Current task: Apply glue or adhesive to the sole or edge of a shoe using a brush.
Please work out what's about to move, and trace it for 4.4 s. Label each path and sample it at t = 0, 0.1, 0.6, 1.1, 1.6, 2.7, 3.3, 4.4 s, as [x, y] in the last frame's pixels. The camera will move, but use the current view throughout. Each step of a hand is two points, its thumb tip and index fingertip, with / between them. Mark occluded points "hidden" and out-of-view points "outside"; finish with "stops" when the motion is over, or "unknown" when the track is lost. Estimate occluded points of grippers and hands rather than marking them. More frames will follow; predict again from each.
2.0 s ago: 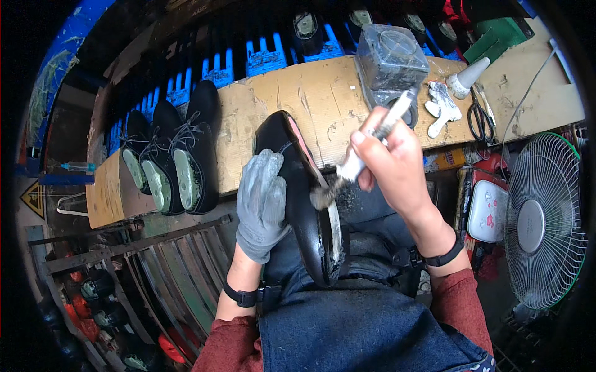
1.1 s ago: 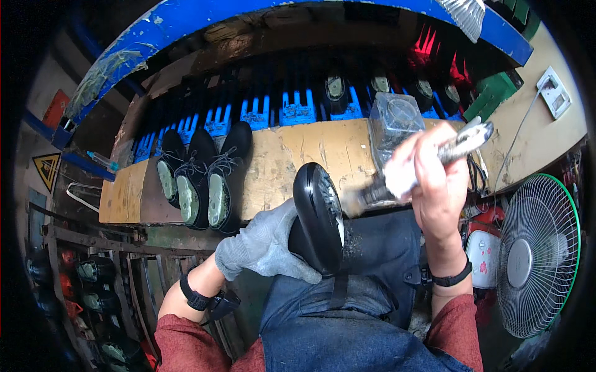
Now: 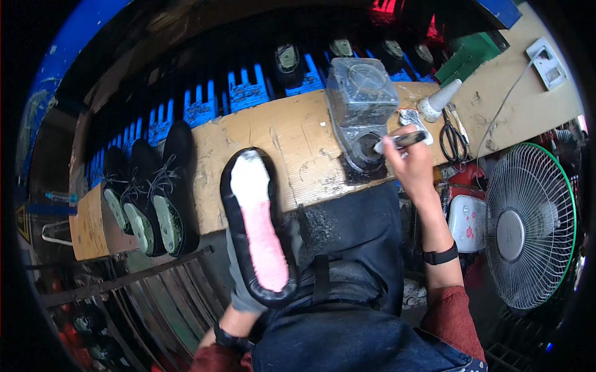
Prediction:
glue brush with cloth-wrapped handle: [389, 144] [391, 147] [327, 213] [301, 200] [285, 269] [303, 201] [280, 238] [320, 88]
black leather shoe on a last: [259, 226] [257, 226] [276, 221] [274, 224] [277, 212] [271, 245] [276, 286] [271, 222]
left hand: [236, 229]/[265, 213] [232, 239]/[262, 221] [254, 228]/[280, 213] [260, 227]/[284, 212] [285, 249]/[265, 216] [226, 231]/[224, 200] [213, 215]/[219, 185] [268, 263]/[227, 227]
right hand: [386, 137]/[396, 140] [388, 142]/[398, 143] [322, 196]/[330, 194] [283, 193]/[299, 198] [292, 300]/[287, 269] [289, 237]/[275, 234] [294, 279]/[284, 269] [319, 69]/[318, 81]

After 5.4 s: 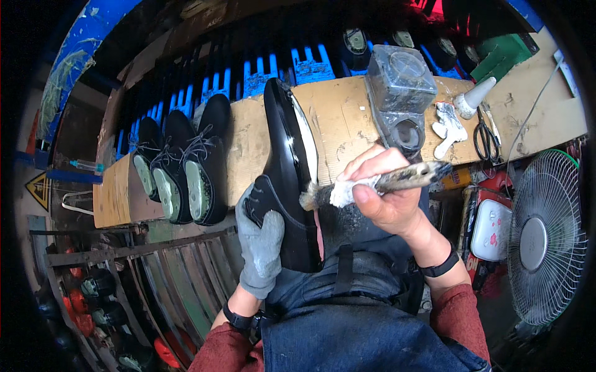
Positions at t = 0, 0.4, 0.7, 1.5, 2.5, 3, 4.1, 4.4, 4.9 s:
glue brush with cloth-wrapped handle: [359, 190] [351, 213] [390, 201] [447, 148] [431, 134] [335, 138] [344, 183] [369, 234] [383, 304]
black leather shoe on a last: [289, 181] [283, 175] [275, 136] hidden [313, 53] stops
black leather shoe on a last: [208, 163] [208, 163] [208, 163] [208, 163] [189, 122] [292, 223] [295, 223] [299, 220] [293, 205]
left hand: [276, 213]/[259, 187] [268, 197]/[259, 180] [261, 147]/[246, 139] [325, 38]/[289, 31] [246, 154]/[187, 117] [282, 233]/[268, 197] [284, 224]/[272, 194] [294, 220]/[279, 192] [290, 203]/[268, 157]
right hand: [349, 190]/[354, 181] [340, 218]/[346, 208] [382, 200]/[387, 192] [448, 140]/[446, 141] [426, 136]/[431, 133] [335, 127]/[337, 132] [332, 168]/[333, 172] [354, 224]/[363, 225] [363, 314]/[382, 291]

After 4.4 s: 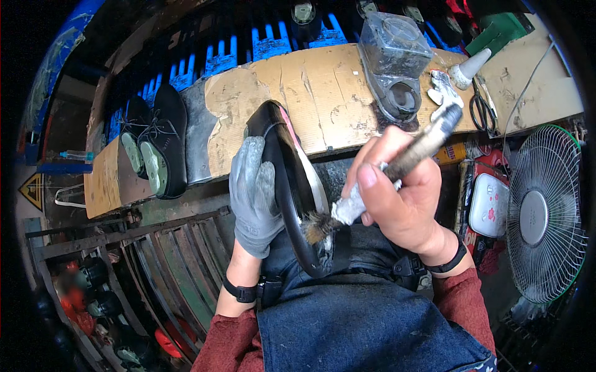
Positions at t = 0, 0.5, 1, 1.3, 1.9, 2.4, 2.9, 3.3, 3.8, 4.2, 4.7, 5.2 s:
glue brush with cloth-wrapped handle: [372, 184] [396, 258] [400, 89] [369, 132] [427, 91] [403, 118] [311, 107] [333, 169] [297, 244] [379, 237] [264, 231] [356, 222]
black leather shoe on a last: [293, 186] [284, 170] [298, 175] [289, 178] [286, 177] [303, 168] [303, 169] [300, 169] [297, 148] [286, 132] [293, 109] hidden
left hand: [288, 185]/[271, 151] [283, 164]/[259, 114] [313, 234]/[310, 167] [297, 234]/[300, 167] [252, 175]/[293, 157] [284, 182]/[312, 163] [323, 194]/[316, 166] [290, 176]/[317, 160] [312, 209]/[308, 167] [300, 203]/[293, 165] [289, 202]/[278, 170] [288, 201]/[272, 168]
right hand: [356, 171]/[365, 175] [373, 273]/[395, 241] [416, 63]/[406, 65] [341, 143]/[363, 122] [420, 82]/[426, 87] [402, 106]/[402, 110] [293, 105]/[310, 105] [309, 176]/[326, 170] [328, 264]/[313, 226] [367, 239]/[362, 243] [309, 260]/[314, 212] [368, 231]/[359, 212]

